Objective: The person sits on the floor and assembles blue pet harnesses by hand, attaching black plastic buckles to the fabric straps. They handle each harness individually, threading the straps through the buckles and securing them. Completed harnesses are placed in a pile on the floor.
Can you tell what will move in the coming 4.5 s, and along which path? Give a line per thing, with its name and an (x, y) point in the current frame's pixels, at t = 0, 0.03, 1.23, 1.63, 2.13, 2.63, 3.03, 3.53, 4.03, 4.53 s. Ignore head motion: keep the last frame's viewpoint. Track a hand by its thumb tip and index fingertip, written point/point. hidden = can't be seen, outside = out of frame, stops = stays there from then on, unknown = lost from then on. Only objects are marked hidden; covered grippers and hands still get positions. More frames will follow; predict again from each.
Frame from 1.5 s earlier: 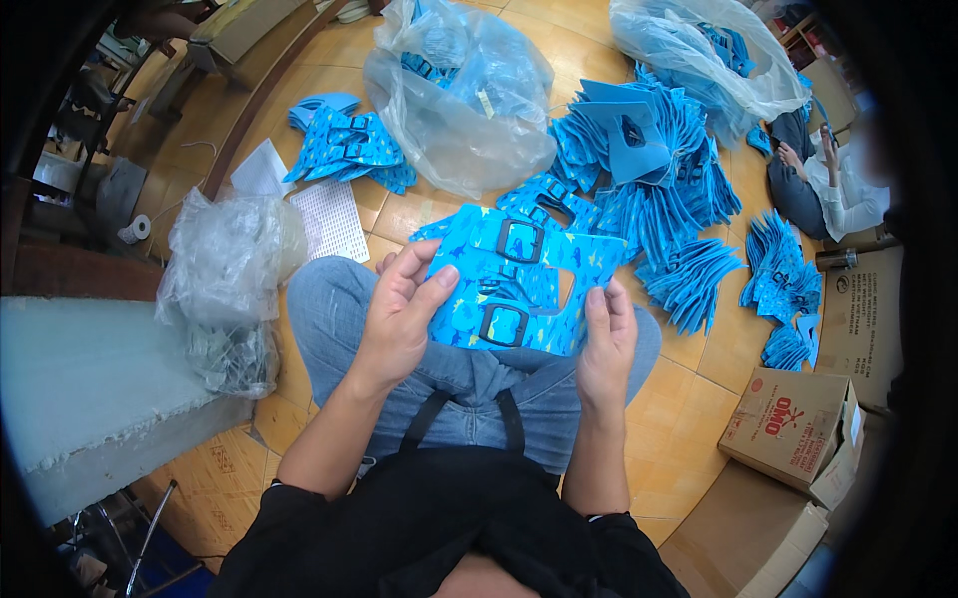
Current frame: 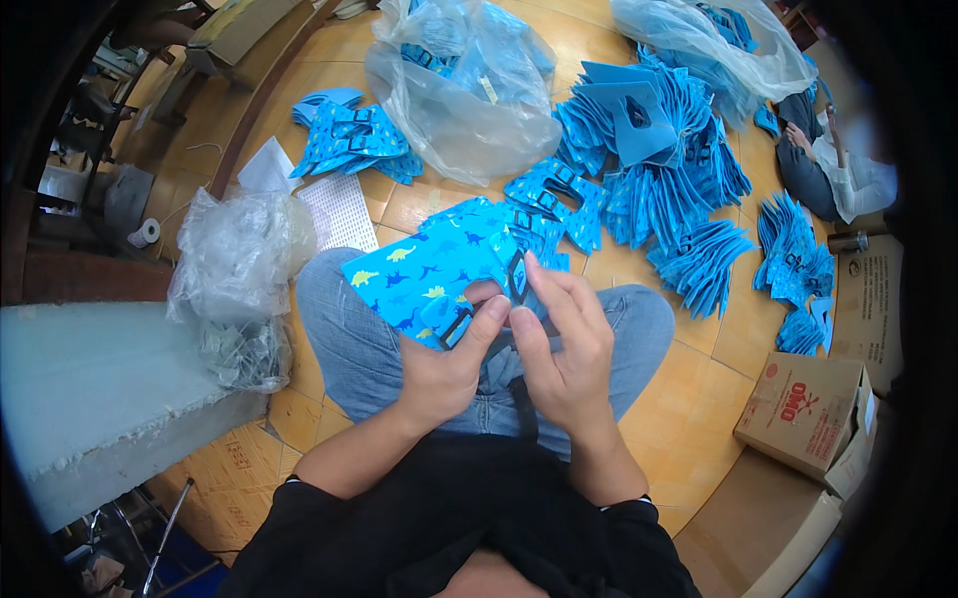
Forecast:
blue patterned harness with black buckles: (457, 284) (458, 285) (457, 267) (452, 264) (454, 266) (456, 264) (462, 263) (455, 275) (457, 263) (461, 265)
left hand: (497, 307)/(496, 293) (498, 308)/(496, 294) (472, 282)/(493, 251) (477, 284)/(487, 248) (489, 287)/(499, 239) (494, 285)/(488, 263) (494, 290)/(486, 268) (488, 297)/(478, 274) (489, 283)/(484, 242) (491, 296)/(485, 264)
right hand: (507, 314)/(531, 262) (509, 314)/(531, 263) (512, 303)/(525, 258) (511, 306)/(519, 257) (502, 311)/(520, 264) (509, 306)/(518, 275) (515, 307)/(523, 282) (529, 305)/(533, 286) (537, 307)/(542, 295) (529, 302)/(533, 289)

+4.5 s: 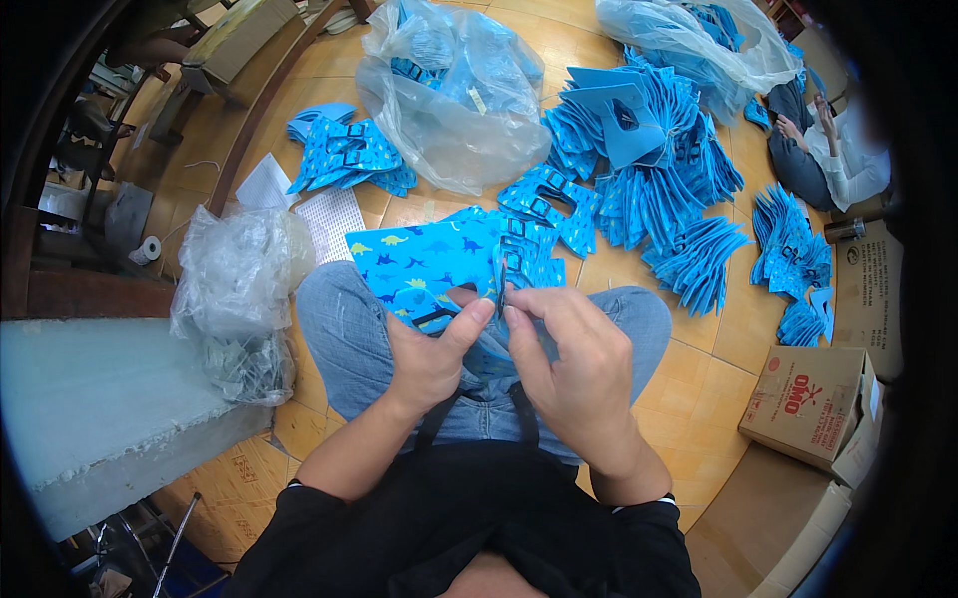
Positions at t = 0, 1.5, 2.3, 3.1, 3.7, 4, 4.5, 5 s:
blue patterned harness with black buckles: (452, 281) (473, 277) (477, 273) (408, 266) (595, 152) (587, 100) (568, 188) (616, 214)
left hand: (482, 310)/(475, 279) (507, 308)/(502, 292) (501, 295)/(500, 276) (467, 285)/(497, 249) (444, 246)/(450, 231) (449, 244)/(455, 227) (420, 249)/(436, 249) (442, 260)/(444, 237)
right hand: (519, 314)/(521, 302) (536, 314)/(540, 303) (540, 322)/(554, 298) (558, 312)/(573, 270) (596, 284)/(589, 272) (631, 276)/(629, 248) (662, 288)/(619, 266) (620, 297)/(628, 274)

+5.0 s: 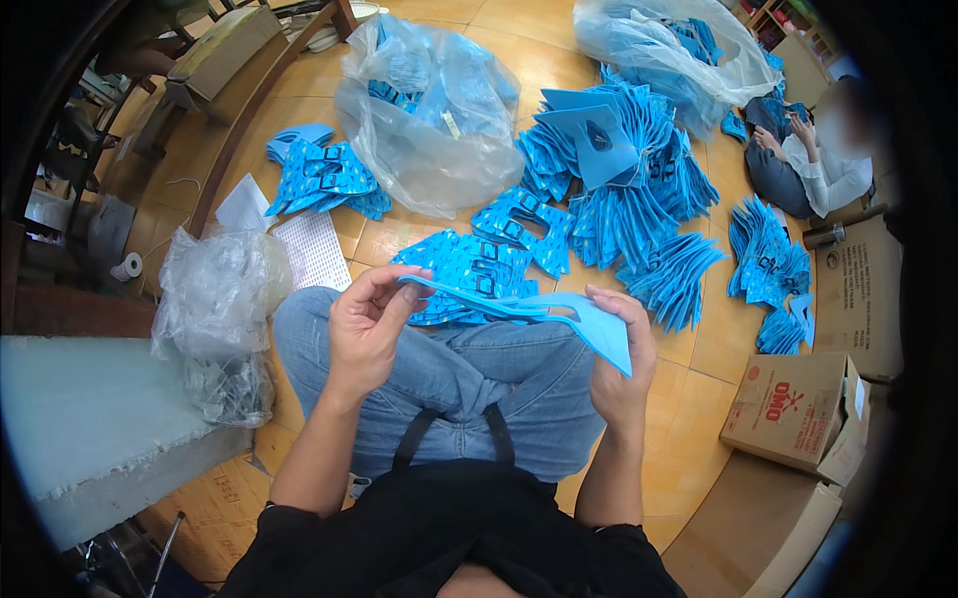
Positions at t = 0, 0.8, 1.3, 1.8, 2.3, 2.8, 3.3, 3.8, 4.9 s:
blue patterned harness with black buckles: (521, 306) (533, 219) (515, 224) (515, 224) (515, 224) (515, 224) (515, 224) (515, 224) hidden
blue patterned harness with black buckles: (482, 269) (482, 269) (482, 269) (479, 274) (469, 318) (475, 302) (505, 283) (491, 279) (542, 224)
left hand: (412, 289)/(415, 266) (411, 286)/(413, 270) (459, 310)/(443, 274) (449, 296)/(431, 261) (411, 273)/(426, 272) (423, 296)/(430, 280) (435, 331)/(437, 295) (405, 288)/(414, 281) (429, 301)/(431, 287)
right hand: (590, 321)/(597, 299) (563, 253)/(567, 245) (517, 271)/(540, 250) (505, 272)/(535, 258) (552, 293)/(548, 288) (569, 305)/(571, 290) (595, 292)/(601, 265) (600, 291)/(564, 273) (594, 235)/(593, 225)

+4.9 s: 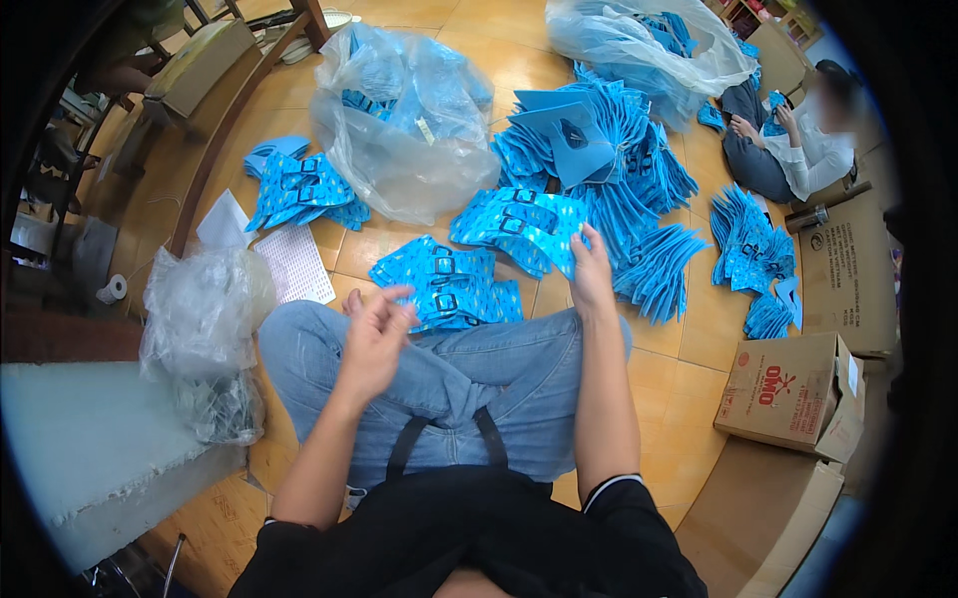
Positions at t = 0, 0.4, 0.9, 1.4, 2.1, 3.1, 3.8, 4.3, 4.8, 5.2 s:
blue patterned harness with black buckles: (521, 226) (503, 229) (503, 218) stops
blue patterned harness with black buckles: (451, 286) (451, 286) (451, 286) (462, 288) (448, 302) (405, 307) (426, 304) (410, 303) (399, 296) (414, 305)
left hand: (411, 309)/(413, 295) (442, 338)/(434, 308) (448, 322)/(445, 296) (435, 312)/(437, 295) (386, 293)/(391, 278) (312, 306)/(313, 297) (381, 304)/(393, 291) (377, 296)/(391, 279) (367, 286)/(382, 261) (384, 305)/(386, 270)
right hand: (574, 233)/(573, 223) (545, 239)/(560, 227) (497, 250)/(502, 229) (482, 306)/(490, 293) (537, 295)/(532, 264) (452, 326)/(449, 339) (565, 301)/(555, 305) (561, 303)/(546, 297) (561, 312)/(548, 293) (546, 323)/(541, 297)

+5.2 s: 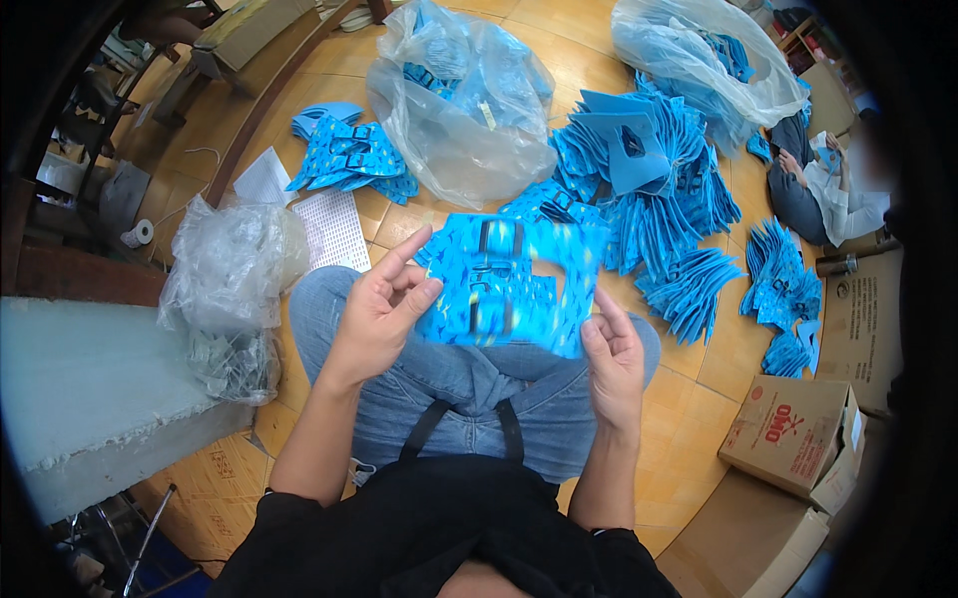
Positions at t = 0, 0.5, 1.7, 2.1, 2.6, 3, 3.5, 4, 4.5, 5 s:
blue patterned harness with black buckles: (509, 284) (532, 294) (562, 220) (559, 216) (559, 216) (559, 216) (559, 216) (559, 216) (559, 216) hidden
blue patterned harness with black buckles: (489, 273) (489, 273) (489, 273) (487, 274) (498, 278) (517, 290) (520, 257) (526, 280) (504, 293) (558, 215)
left hand: (434, 281)/(439, 247) (430, 284)/(436, 272) (482, 318)/(473, 290) (467, 283)/(444, 255) (438, 286)/(447, 273) (440, 286)/(448, 270) (390, 257)/(438, 247) (436, 295)/(447, 245) (426, 258)/(439, 265) (474, 295)/(479, 288)
right hand: (590, 325)/(587, 298) (592, 322)/(587, 304) (577, 247)/(587, 245) (511, 275)/(531, 270) (528, 289)/(552, 269) (554, 291)/(592, 269) (604, 285)/(588, 258) (614, 287)/(605, 260) (577, 297)/(569, 292) (606, 227)/(602, 220)

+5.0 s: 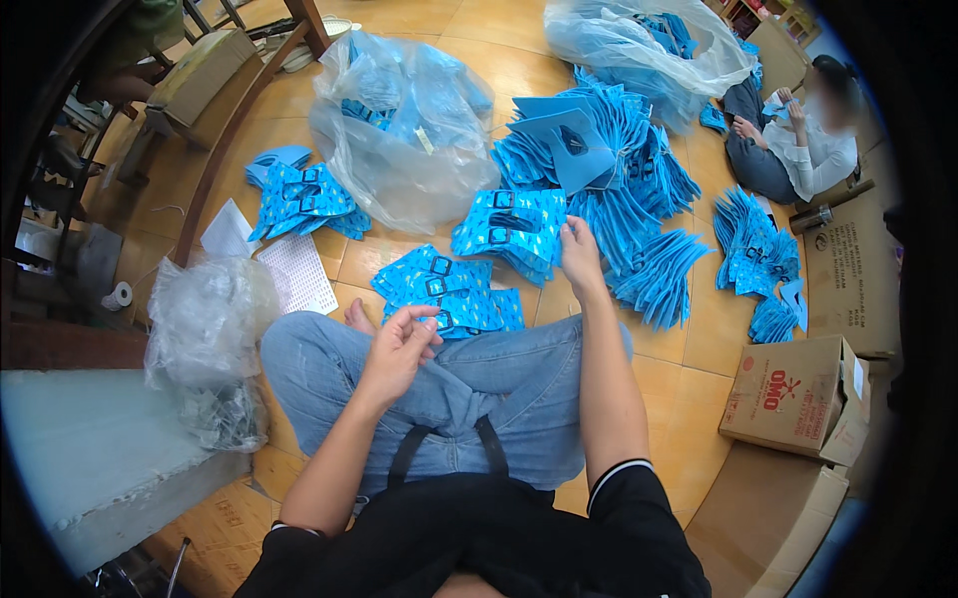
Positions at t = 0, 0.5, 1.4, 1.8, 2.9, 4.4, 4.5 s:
blue patterned harness with black buckles: (510, 226) (505, 226) (504, 220) (504, 223) (471, 238) stops
blue patterned harness with black buckles: (451, 299) (451, 299) (451, 299) (455, 297) (485, 292) (481, 328) (475, 322)
left hand: (432, 321)/(438, 313) (443, 337)/(440, 307) (443, 335)/(445, 310) (448, 337)/(444, 311) (407, 312)/(403, 274) (417, 328)/(430, 302) (417, 330)/(424, 309)
right hand: (562, 229)/(557, 223) (553, 232)/(559, 231) (507, 253)/(507, 222) (516, 251)/(515, 221) (563, 312)/(555, 286) (549, 336)/(551, 306) (546, 332)/(549, 313)

